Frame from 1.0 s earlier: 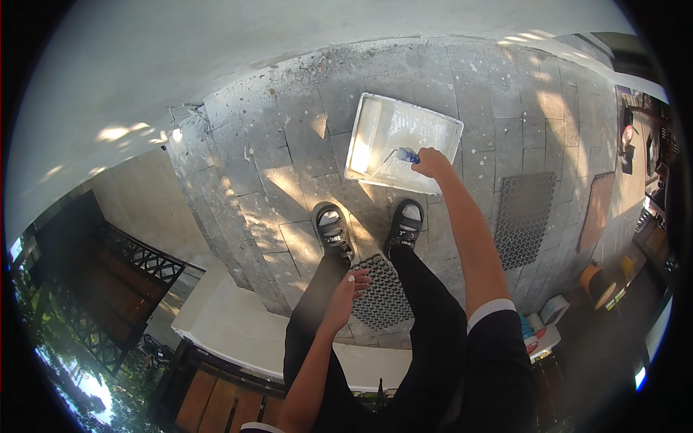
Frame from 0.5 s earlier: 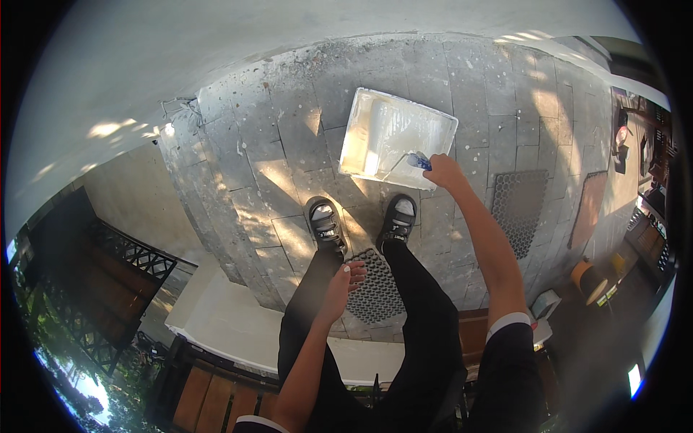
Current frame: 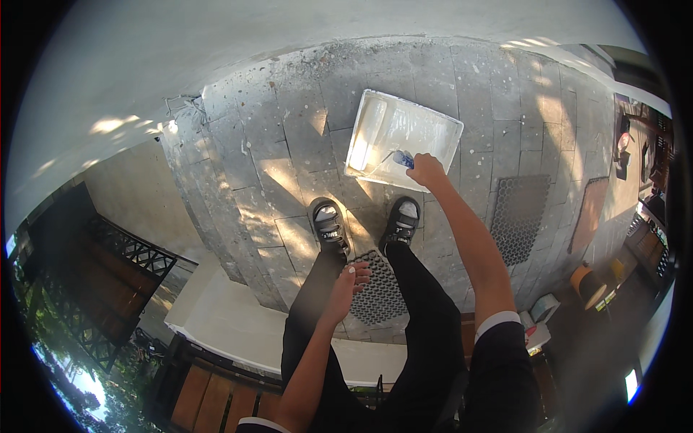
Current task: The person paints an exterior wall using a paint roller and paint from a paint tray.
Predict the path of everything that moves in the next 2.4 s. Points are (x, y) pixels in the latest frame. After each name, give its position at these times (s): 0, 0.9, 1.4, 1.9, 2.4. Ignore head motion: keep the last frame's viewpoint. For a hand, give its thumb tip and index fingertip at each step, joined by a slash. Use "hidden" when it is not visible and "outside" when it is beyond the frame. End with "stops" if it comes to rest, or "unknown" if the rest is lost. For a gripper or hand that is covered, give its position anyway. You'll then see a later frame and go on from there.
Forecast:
paint roller with blue handle: (393, 152) (408, 158) (427, 162) (413, 155) (440, 164)
right hand: (410, 172)/(418, 165) (427, 176)/(435, 171) (445, 178)/(453, 172) (432, 171)/(440, 166) (458, 181)/(466, 176)

